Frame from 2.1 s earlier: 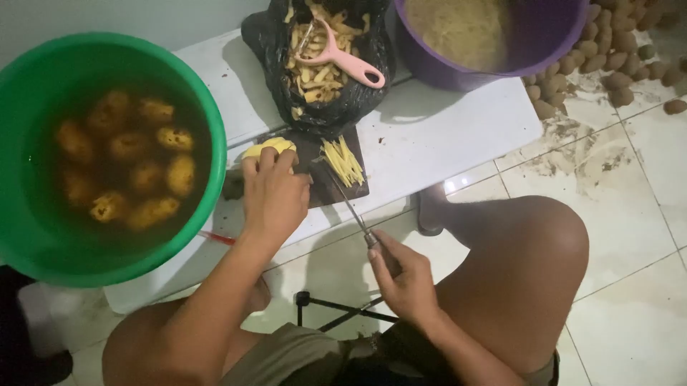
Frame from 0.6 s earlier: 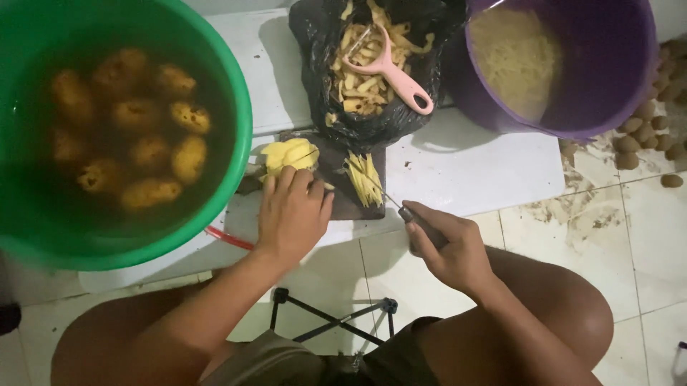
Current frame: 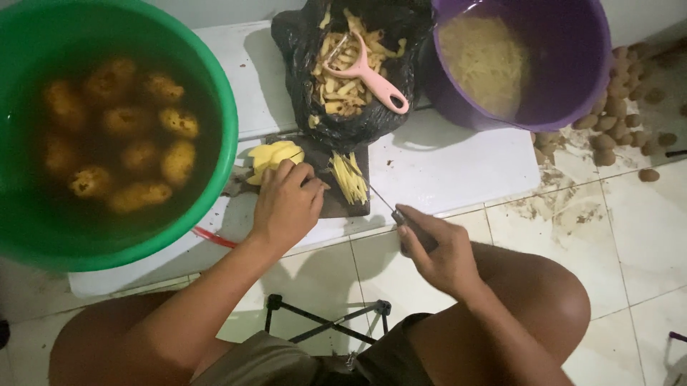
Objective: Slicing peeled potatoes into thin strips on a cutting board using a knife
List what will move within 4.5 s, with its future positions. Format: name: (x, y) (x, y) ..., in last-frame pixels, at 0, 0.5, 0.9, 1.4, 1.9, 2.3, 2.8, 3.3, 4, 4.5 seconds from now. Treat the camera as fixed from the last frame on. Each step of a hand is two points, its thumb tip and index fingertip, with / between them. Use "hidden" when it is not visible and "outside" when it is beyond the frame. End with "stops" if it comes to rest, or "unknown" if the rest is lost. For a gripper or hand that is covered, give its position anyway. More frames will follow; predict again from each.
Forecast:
kitchen knife: (389, 207) (367, 220) (367, 218) (367, 217) (366, 215) (365, 218) (374, 229) (370, 227) (378, 232) (370, 218)
left hand: (320, 189)/(319, 186) (319, 201)/(320, 196) (319, 203)/(319, 196) (320, 195)/(319, 192) (320, 195)/(318, 192) (319, 197)/(318, 193) (319, 195)/(317, 191) (319, 196)/(318, 191) (317, 194)/(317, 191) (309, 197)/(322, 179)
right hand: (400, 229)/(397, 206) (385, 246)/(381, 226) (387, 244)/(383, 226) (385, 241)/(381, 223) (387, 239)/(381, 221) (385, 240)/(379, 224) (395, 254)/(390, 236) (389, 253)/(384, 233) (396, 260)/(393, 240) (392, 247)/(383, 230)

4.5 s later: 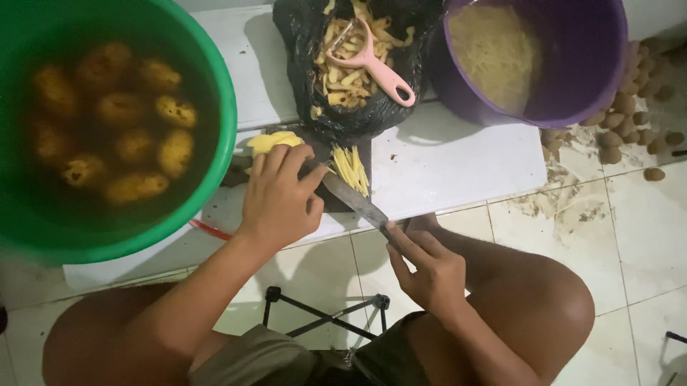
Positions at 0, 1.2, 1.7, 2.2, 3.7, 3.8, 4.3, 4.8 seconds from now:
kitchen knife: (371, 213) (396, 226) (357, 237) (365, 229) (378, 221) (378, 221) (382, 218) (384, 220)
small potato wedge: hidden hidden hidden hidden hidden hidden (335, 161) (310, 179)
left hand: (309, 190)/(323, 173) (276, 203)/(284, 202) (288, 203)/(286, 206) (296, 189)/(302, 186) (334, 196)/(340, 173) (342, 196)/(342, 173) (342, 174)/(340, 165) (304, 192)/(301, 182)
right hand: (394, 244)/(384, 226) (403, 257)/(405, 231) (375, 263)/(369, 244) (375, 255)/(374, 232) (400, 249)/(386, 228) (398, 248)/(385, 228) (402, 247)/(389, 226) (407, 250)/(394, 227)

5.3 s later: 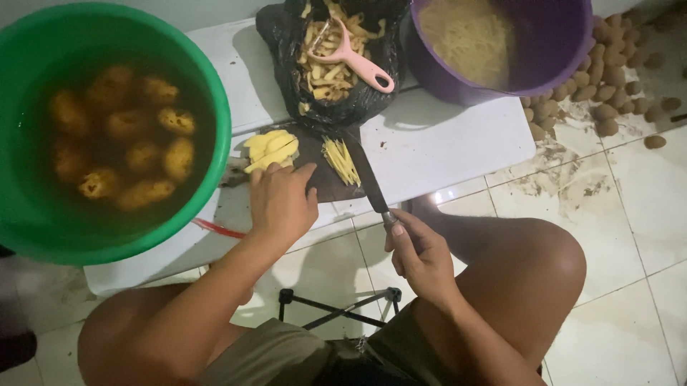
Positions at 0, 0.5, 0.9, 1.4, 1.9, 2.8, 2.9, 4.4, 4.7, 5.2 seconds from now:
kitchen knife: (379, 202) (362, 210) (353, 223) (360, 217) (344, 218) (337, 217) (335, 215) (354, 225) (364, 225) (381, 236)
left hand: (312, 191)/(312, 169) (308, 197)/(303, 164) (312, 199)/(309, 166) (310, 189)/(310, 165) (306, 178)/(305, 178) (307, 177)/(303, 185) (306, 175)/(298, 186) (307, 176)/(307, 175) (309, 174)/(308, 176) (308, 172)/(310, 166)
right hand: (402, 228)/(388, 208) (384, 236)/(374, 219) (373, 248)/(363, 239) (383, 242)/(374, 227) (354, 255)/(352, 224) (343, 253)/(344, 223) (342, 250)/(345, 219) (366, 263)/(366, 234) (378, 266)/(379, 238) (396, 276)/(393, 247)

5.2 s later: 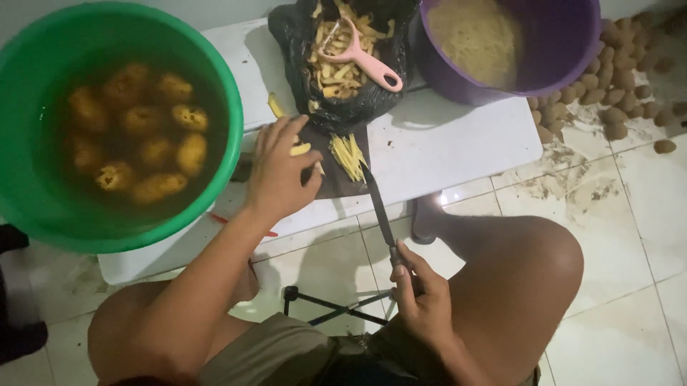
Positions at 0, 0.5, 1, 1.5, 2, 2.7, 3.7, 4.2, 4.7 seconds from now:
kitchen knife: (386, 232) (382, 231) (383, 231) (374, 214) (367, 216) stops
dark cutting board: (318, 164) (318, 165) (328, 175) (323, 173) stops
pile of potato slices: (293, 149) (293, 151) (304, 169) (286, 166) stops
small potato wedge: (320, 168) (320, 168) (320, 168) (320, 168) (331, 154) stops
left hand: (315, 167)/(318, 162) (306, 157)/(294, 111) (314, 183)/(299, 137) (322, 186)/(320, 196) (327, 178)/(322, 189) (328, 177)/(322, 190) (322, 176)/(326, 182) stops
right hand: (401, 271)/(399, 242) (399, 271)/(396, 242) (399, 270)/(397, 242) (393, 248)/(389, 225) (388, 252)/(381, 227) (385, 252)/(382, 226) (384, 254)/(379, 231) (378, 251)/(374, 224) (384, 255)/(380, 231)

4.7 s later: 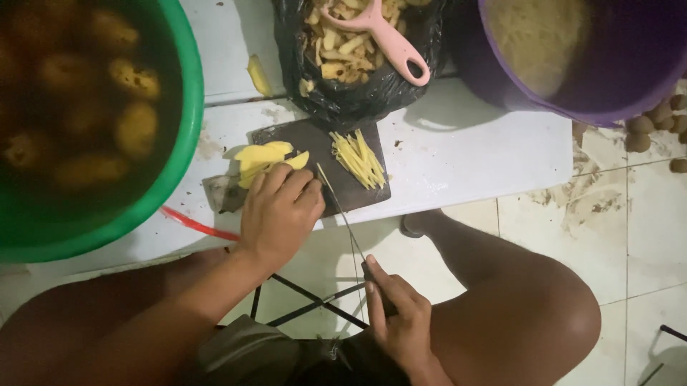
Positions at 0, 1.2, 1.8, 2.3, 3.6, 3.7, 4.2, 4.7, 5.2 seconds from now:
kitchen knife: (354, 239) (354, 243) (351, 244) (366, 255) (383, 243) (382, 243) (355, 258) (387, 257) (414, 274)
small potato wedge: (323, 176) (322, 176) (320, 178) (333, 187) hidden hidden hidden hidden hidden
long potato slice: (259, 76) (259, 76) (259, 76) (259, 76) (259, 76) (259, 76) (259, 76) (259, 76) (268, 93)
left hand: (310, 184)/(313, 188) (311, 191)/(314, 192) (310, 189)/(314, 192) (310, 188)/(311, 191) (333, 233)/(356, 193) (334, 231)/(362, 184) (272, 144)/(302, 100) (245, 89)/(246, 90) (264, 89)/(266, 88)
right hand: (371, 286)/(371, 260) (369, 289)/(370, 263) (365, 289)/(364, 261) (374, 294)/(376, 273) (397, 277)/(390, 267) (396, 277)/(388, 268) (370, 299)/(371, 270) (398, 298)/(401, 270) (425, 323)/(427, 292)

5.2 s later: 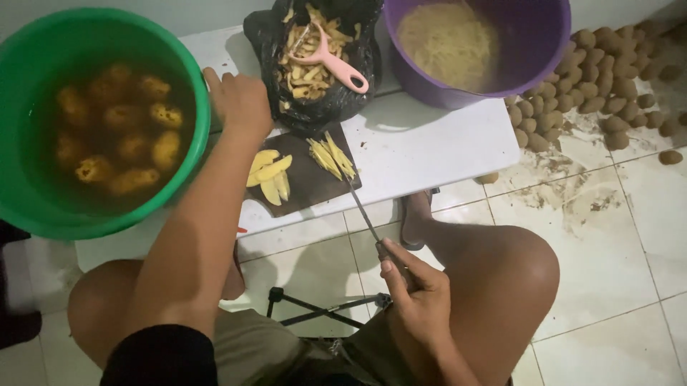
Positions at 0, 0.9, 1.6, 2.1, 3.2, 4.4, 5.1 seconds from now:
kitchen knife: (372, 228) (370, 229) (361, 229) (341, 226) (338, 223) stops
long potato slice: (258, 114) (268, 130) (308, 181) stops
left hand: (255, 113)/(256, 113) (262, 138)/(258, 149) (286, 189)/(302, 177) (298, 192)/(297, 189) (298, 185)/(302, 185) (303, 188)/(305, 180) (299, 189)/(306, 179)
right hand: (385, 266)/(387, 244) (383, 265)/(386, 242) (374, 262)/(374, 241) (355, 260)/(354, 239) (350, 254)/(349, 234) (348, 249)/(345, 227) (347, 248)/(346, 226)

